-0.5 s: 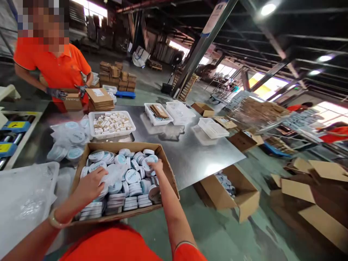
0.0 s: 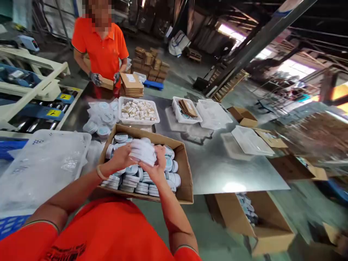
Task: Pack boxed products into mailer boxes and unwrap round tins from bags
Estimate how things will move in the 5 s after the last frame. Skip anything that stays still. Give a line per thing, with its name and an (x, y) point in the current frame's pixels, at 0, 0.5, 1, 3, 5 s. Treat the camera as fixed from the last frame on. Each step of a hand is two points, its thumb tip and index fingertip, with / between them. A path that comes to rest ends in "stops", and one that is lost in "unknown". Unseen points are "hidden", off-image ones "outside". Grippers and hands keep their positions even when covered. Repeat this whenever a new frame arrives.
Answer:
clear plastic bag: (139, 151) (137, 151) (98, 109) hidden hidden
stack of round white tins: (144, 152) (138, 149) (101, 109) hidden hidden
clear plastic bag: hidden hidden hidden (120, 157) (128, 157)
left hand: (133, 159)/(135, 153) (131, 156)/(138, 143) (91, 110)/(92, 105) (123, 143)/(115, 145) (121, 161)/(129, 149)
right hand: (140, 159)/(150, 148) (137, 151)/(137, 146) (149, 151)/(156, 147) (135, 155)/(139, 154) (129, 162)/(131, 152)

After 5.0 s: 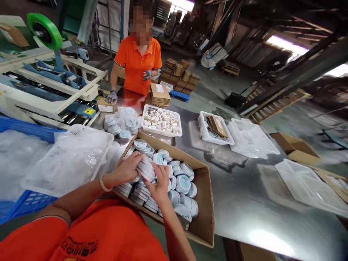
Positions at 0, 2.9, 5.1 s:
clear plastic bag: hidden (141, 166) (151, 166)
left hand: (136, 170)/(146, 160) (143, 148)/(133, 147) (144, 170)/(148, 169)
right hand: (144, 174)/(148, 164) (152, 171)/(153, 172) (155, 176)/(165, 166)

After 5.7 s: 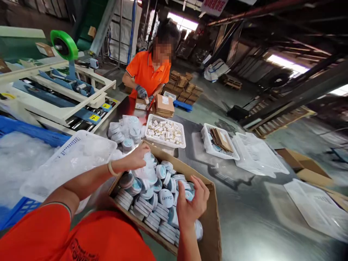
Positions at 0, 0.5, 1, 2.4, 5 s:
clear plastic bag: (146, 170) (141, 144) (137, 126) hidden hidden
stack of round white tins: (147, 167) (142, 143) (138, 127) hidden hidden
clear plastic bag: hidden hidden hidden (125, 182) (149, 186)
right hand: (177, 181)/(186, 175) (170, 204)/(174, 202) (165, 202)/(167, 201) (141, 185)/(144, 185) (149, 197)/(159, 186)

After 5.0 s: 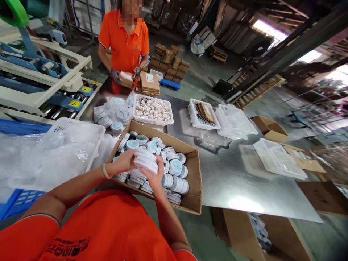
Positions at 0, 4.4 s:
right hand: (142, 167)/(151, 158) (156, 148)/(165, 144)

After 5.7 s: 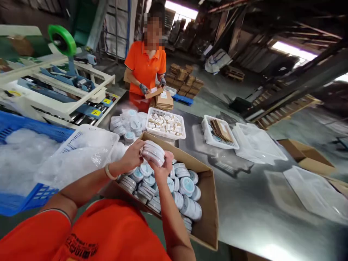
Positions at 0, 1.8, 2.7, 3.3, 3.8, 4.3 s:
clear plastic bag: hidden (93, 142) (140, 163) (144, 170) (141, 160) (146, 161)
stack of round white tins: hidden hidden hidden hidden (172, 168) (151, 162)
left hand: (139, 157)/(149, 147) (104, 123)/(101, 128) (148, 167)/(148, 170) (141, 162)/(143, 165) (137, 164)/(145, 163) (145, 164)/(150, 159)
right hand: (148, 158)/(158, 152) (153, 170)/(154, 170) (142, 170)/(146, 170) (153, 170)/(157, 172) (167, 164)/(174, 162) (153, 170)/(159, 159)

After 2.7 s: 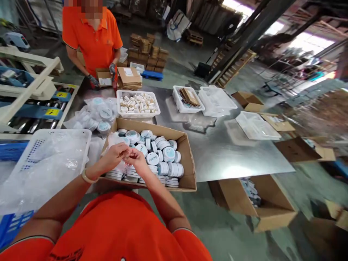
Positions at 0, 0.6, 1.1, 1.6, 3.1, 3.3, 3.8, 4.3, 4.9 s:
clear plastic bag: (118, 151) (127, 155) (121, 148) (124, 147) (102, 101) (96, 108) (96, 108) hidden hidden
stack of round white tins: hidden hidden (153, 144) (130, 146) (105, 101) (98, 108) (98, 108) hidden hidden
clear plastic bag: hidden hidden hidden hidden hidden hidden (68, 153) (122, 142) (133, 157)
left hand: (128, 152)/(128, 154) (120, 150)/(123, 152) (117, 153)/(125, 149) (126, 149)/(129, 143) (112, 108)/(116, 104) (107, 119)/(110, 116) (83, 133)/(81, 138) (119, 143)/(119, 145) (126, 152)/(131, 156)
right hand: (121, 157)/(127, 155) (135, 153)/(140, 153) (148, 142)/(154, 139) (132, 152)/(137, 141) (153, 152)/(161, 147) (146, 146)/(154, 142) (130, 151)/(134, 147) (124, 140)/(129, 136) (159, 142)/(155, 141)

